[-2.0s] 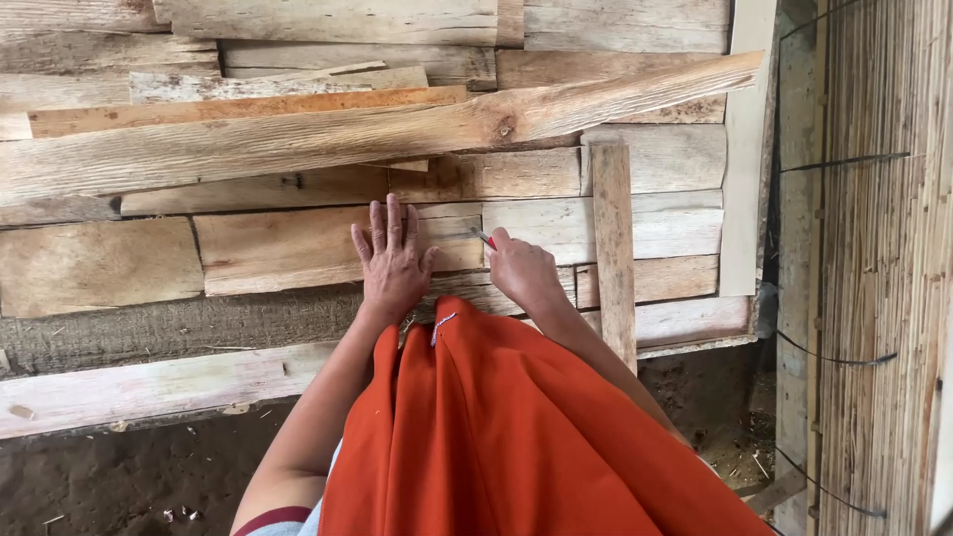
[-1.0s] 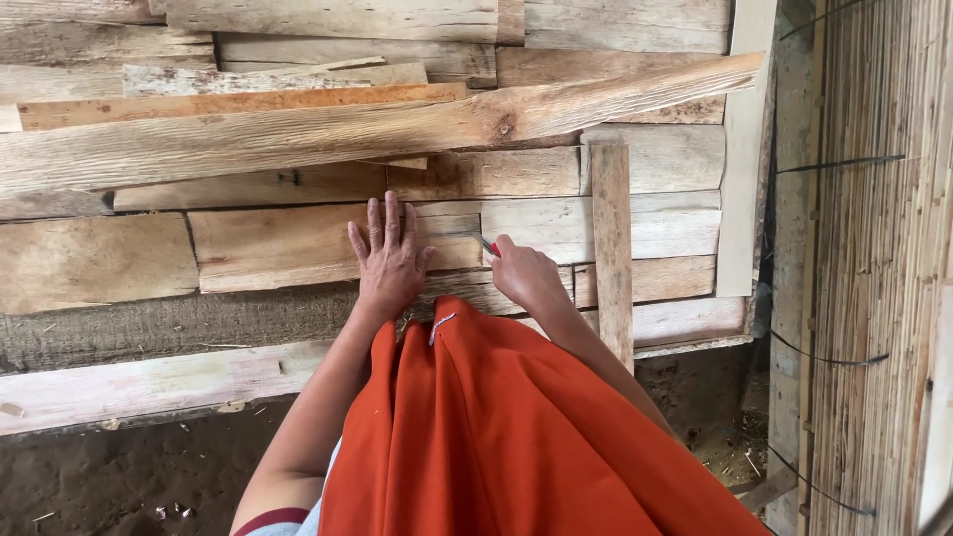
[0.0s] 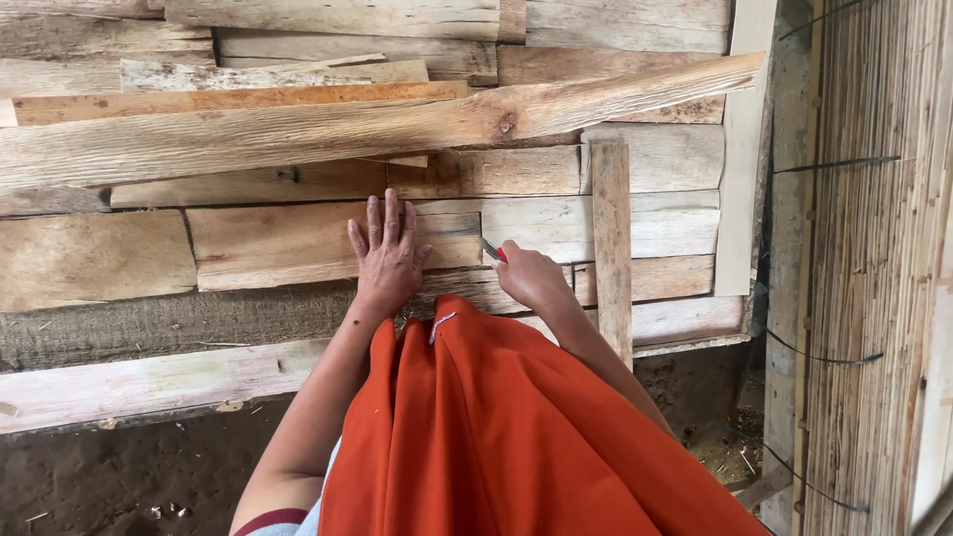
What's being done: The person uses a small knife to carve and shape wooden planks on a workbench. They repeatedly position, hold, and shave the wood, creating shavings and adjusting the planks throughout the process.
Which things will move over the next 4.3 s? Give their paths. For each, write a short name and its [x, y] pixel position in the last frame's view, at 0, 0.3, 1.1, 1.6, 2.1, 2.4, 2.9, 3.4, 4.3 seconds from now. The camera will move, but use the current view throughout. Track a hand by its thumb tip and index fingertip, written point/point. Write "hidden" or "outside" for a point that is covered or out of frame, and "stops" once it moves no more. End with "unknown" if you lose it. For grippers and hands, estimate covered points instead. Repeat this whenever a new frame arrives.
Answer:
small red-handled knife: [499, 255] [499, 254] [531, 245] [534, 248] [524, 234] [503, 244] stops
left hand: [432, 249]/[410, 205] [431, 250]/[415, 207] [475, 259]/[477, 254] [477, 262]/[477, 258] [453, 249]/[464, 242] [401, 250]/[384, 215] [378, 257]/[375, 233] stops
right hand: [500, 265]/[503, 267] [502, 265]/[505, 267] [522, 260]/[532, 240] [526, 265]/[532, 244] [518, 241]/[524, 241] [498, 252]/[506, 255] [496, 253]/[505, 258] [494, 259]/[504, 266] [499, 255]/[509, 257]

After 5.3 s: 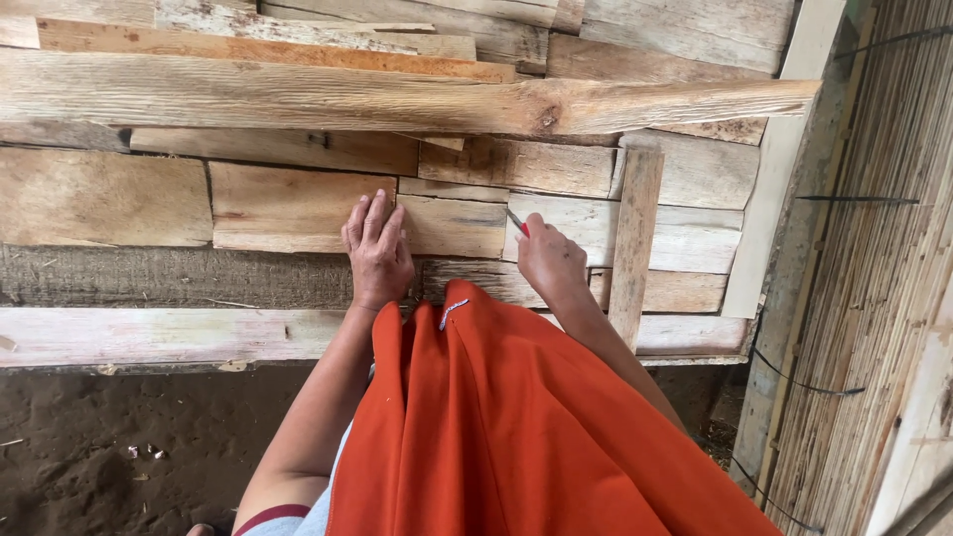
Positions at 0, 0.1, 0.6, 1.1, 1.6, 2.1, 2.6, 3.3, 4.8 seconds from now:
small red-handled knife: [523, 228] [517, 226] [520, 209] [520, 210] [505, 227] [506, 228] [526, 214] [529, 192] [506, 229]
left hand: [400, 230]/[401, 209] [400, 228]/[401, 208] [411, 201]/[408, 176] [407, 201]/[407, 182] [415, 210]/[414, 199] [416, 215]/[414, 202] [412, 212]/[412, 184] [422, 173]/[408, 180] [428, 223]/[418, 186]
right hand: [522, 240]/[528, 240] [517, 236]/[523, 236] [519, 219]/[528, 217] [519, 220]/[527, 219] [508, 235]/[513, 233] [511, 239]/[512, 236] [526, 227]/[531, 221] [525, 201]/[535, 200] [507, 238]/[510, 235]

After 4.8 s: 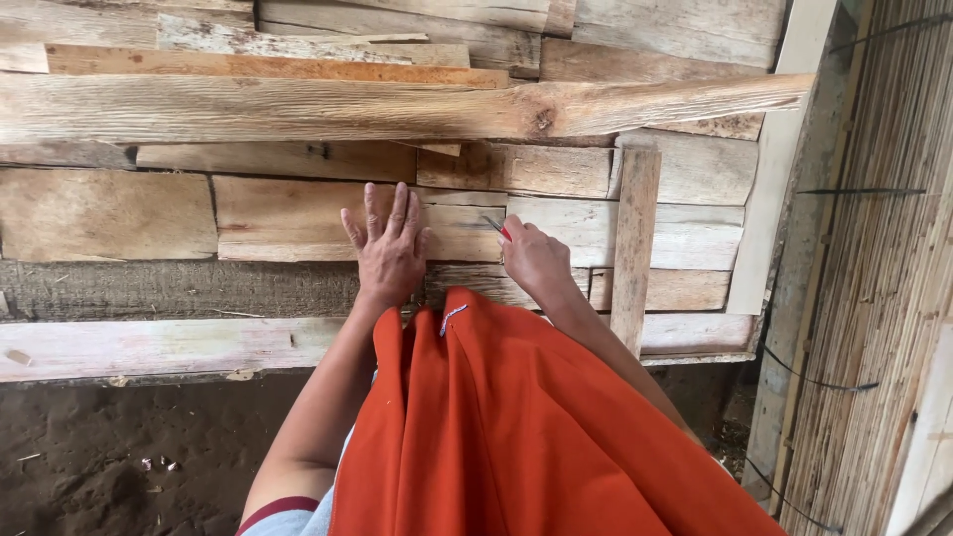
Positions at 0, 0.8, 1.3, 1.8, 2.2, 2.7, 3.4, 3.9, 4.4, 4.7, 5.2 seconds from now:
small red-handled knife: [505, 234] [515, 217] [517, 219] [516, 231] [519, 249] [513, 285] [513, 287] [513, 287] [517, 285] [516, 258] [530, 182]
left hand: [427, 230]/[416, 194] [427, 235]/[416, 195] [428, 233]/[416, 195] [424, 234]/[409, 196] [413, 249]/[401, 214] [450, 309]/[445, 271] [444, 309]/[445, 275] [446, 311]/[444, 275] [449, 304]/[444, 280] [458, 288]/[457, 270] [503, 233]/[510, 205]
right hand: [506, 243]/[509, 240] [515, 227]/[519, 224] [515, 229]/[522, 225] [506, 250]/[518, 233] [514, 264]/[524, 252] [508, 309]/[520, 290] [503, 310]/[519, 287] [503, 310]/[518, 286] [514, 298]/[519, 290] [514, 270]/[516, 263] [520, 190]/[523, 162]

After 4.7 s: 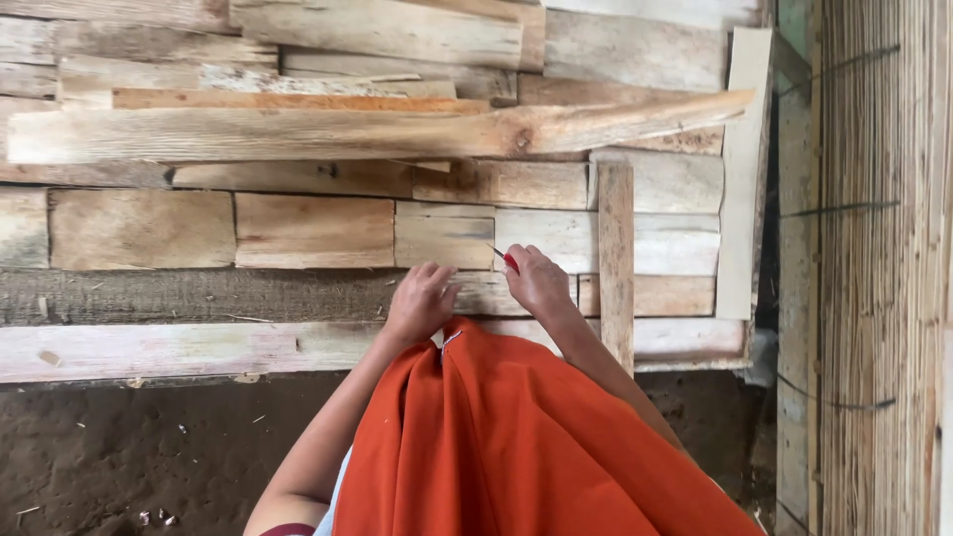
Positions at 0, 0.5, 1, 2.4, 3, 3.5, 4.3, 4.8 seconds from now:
small red-handled knife: [509, 261] [517, 188] [526, 129] [426, 283] [298, 312] [337, 306] [388, 342] [604, 356]
long knotted veneer strip: [392, 134] [392, 134] [384, 147] [328, 275] [199, 302] [206, 300] [221, 294] [299, 310]
flat wooden straightedge slat: [616, 268] [616, 268] [616, 268] [616, 268] [616, 268] [616, 268] [616, 268] [591, 274]
left hand: [456, 290]/[455, 273] [496, 236]/[500, 211] [495, 183]/[501, 175] [357, 278]/[369, 290] [224, 334]/[226, 332] [271, 318]/[274, 306] [353, 334]/[362, 330] [580, 366]/[590, 342]
right hand: [508, 271]/[509, 267] [509, 195]/[510, 171] [516, 133]/[522, 124] [424, 300]/[422, 250] [295, 330]/[299, 282] [323, 311]/[342, 306] [378, 341]/[389, 343] [589, 350]/[614, 343]

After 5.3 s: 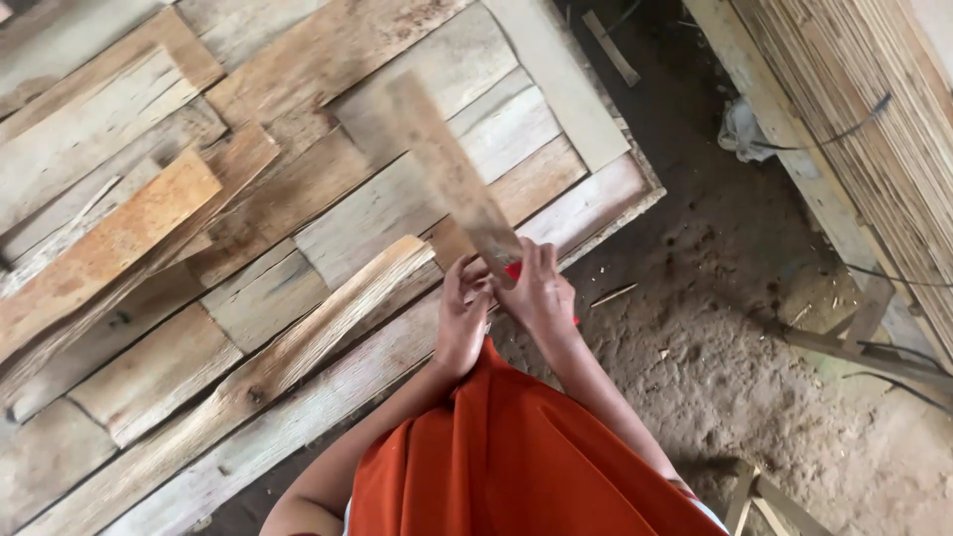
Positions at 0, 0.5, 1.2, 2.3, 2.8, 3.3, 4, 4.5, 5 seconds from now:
small red-handled knife: [515, 272] [348, 392] [221, 511] [233, 523] [243, 519] [222, 534] outside [239, 534] outside
long knotted veneer strip: [171, 454] [171, 454] [122, 489] [146, 464] [159, 453] [152, 458] [127, 514] [170, 481] [177, 471]
flat wooden straightedge slat: [474, 211] [293, 316] [182, 480] [186, 482] [198, 480] [176, 499] [184, 499] [198, 494] [207, 496]
left hand: [494, 289]/[471, 256] [330, 368]/[340, 366] [142, 496]/[130, 482] [169, 477]/[154, 470] [179, 465]/[162, 460] [174, 469]/[169, 454] [152, 512]/[153, 516] [204, 484]/[180, 451] [209, 477]/[186, 445]
right hand: [490, 281]/[519, 240] [312, 397]/[344, 354] [204, 521]/[211, 469] [215, 533]/[217, 478] [227, 528]/[227, 479] outside/[205, 491] outside/[211, 494] outside/[225, 493] outside/[238, 494]

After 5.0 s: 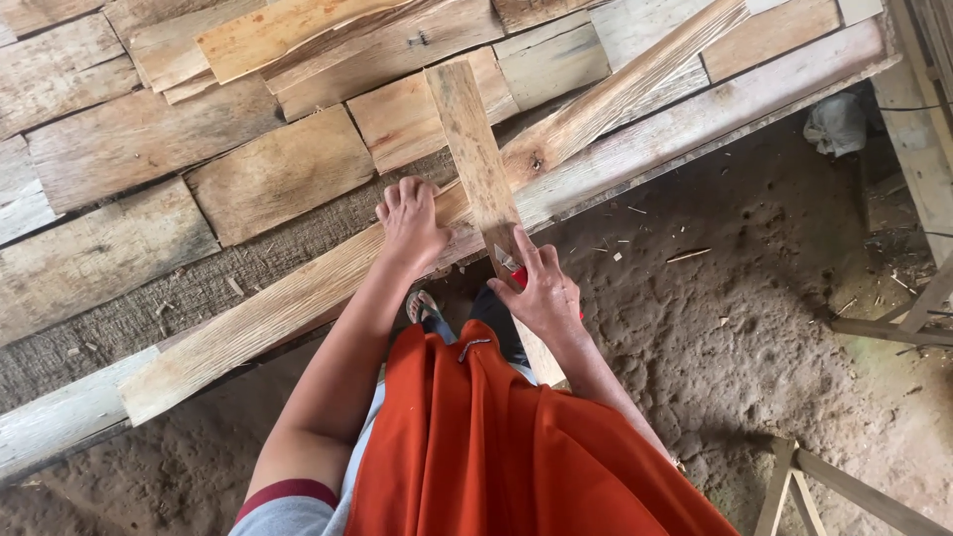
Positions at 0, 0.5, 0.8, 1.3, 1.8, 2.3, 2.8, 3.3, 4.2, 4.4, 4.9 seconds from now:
small red-handled knife: [520, 275] [525, 279] [522, 281] [525, 282] [528, 285] [517, 283] [508, 318] [508, 318] [510, 315] [521, 286] [484, 218]
long knotted veneer strip: [418, 222] [420, 221] [419, 223] [424, 221] [433, 239] [424, 240] [431, 244] [436, 246] [431, 246] stops
flat wooden straightedge slat: [497, 217] [502, 221] [500, 221] [505, 221] [507, 229] [484, 201] [485, 265] [485, 261] [482, 259] stops
left hand: [448, 237]/[435, 196] [441, 234]/[446, 207] [451, 237]/[456, 211] [448, 231]/[463, 186] [470, 250]/[477, 218] [445, 255]/[427, 210] [455, 258]/[452, 207] [471, 252]/[461, 211] [469, 250]/[466, 211] [470, 253]/[464, 213] [465, 257]/[463, 213]
right hand: [491, 286]/[518, 229] [496, 289]/[524, 232] [494, 291]/[520, 234] [498, 292]/[525, 234] [503, 294]/[527, 236] [493, 281]/[513, 227] [490, 326]/[502, 273] [492, 327]/[504, 273] [484, 332]/[500, 274] [504, 282]/[520, 269] [476, 226]/[486, 228]

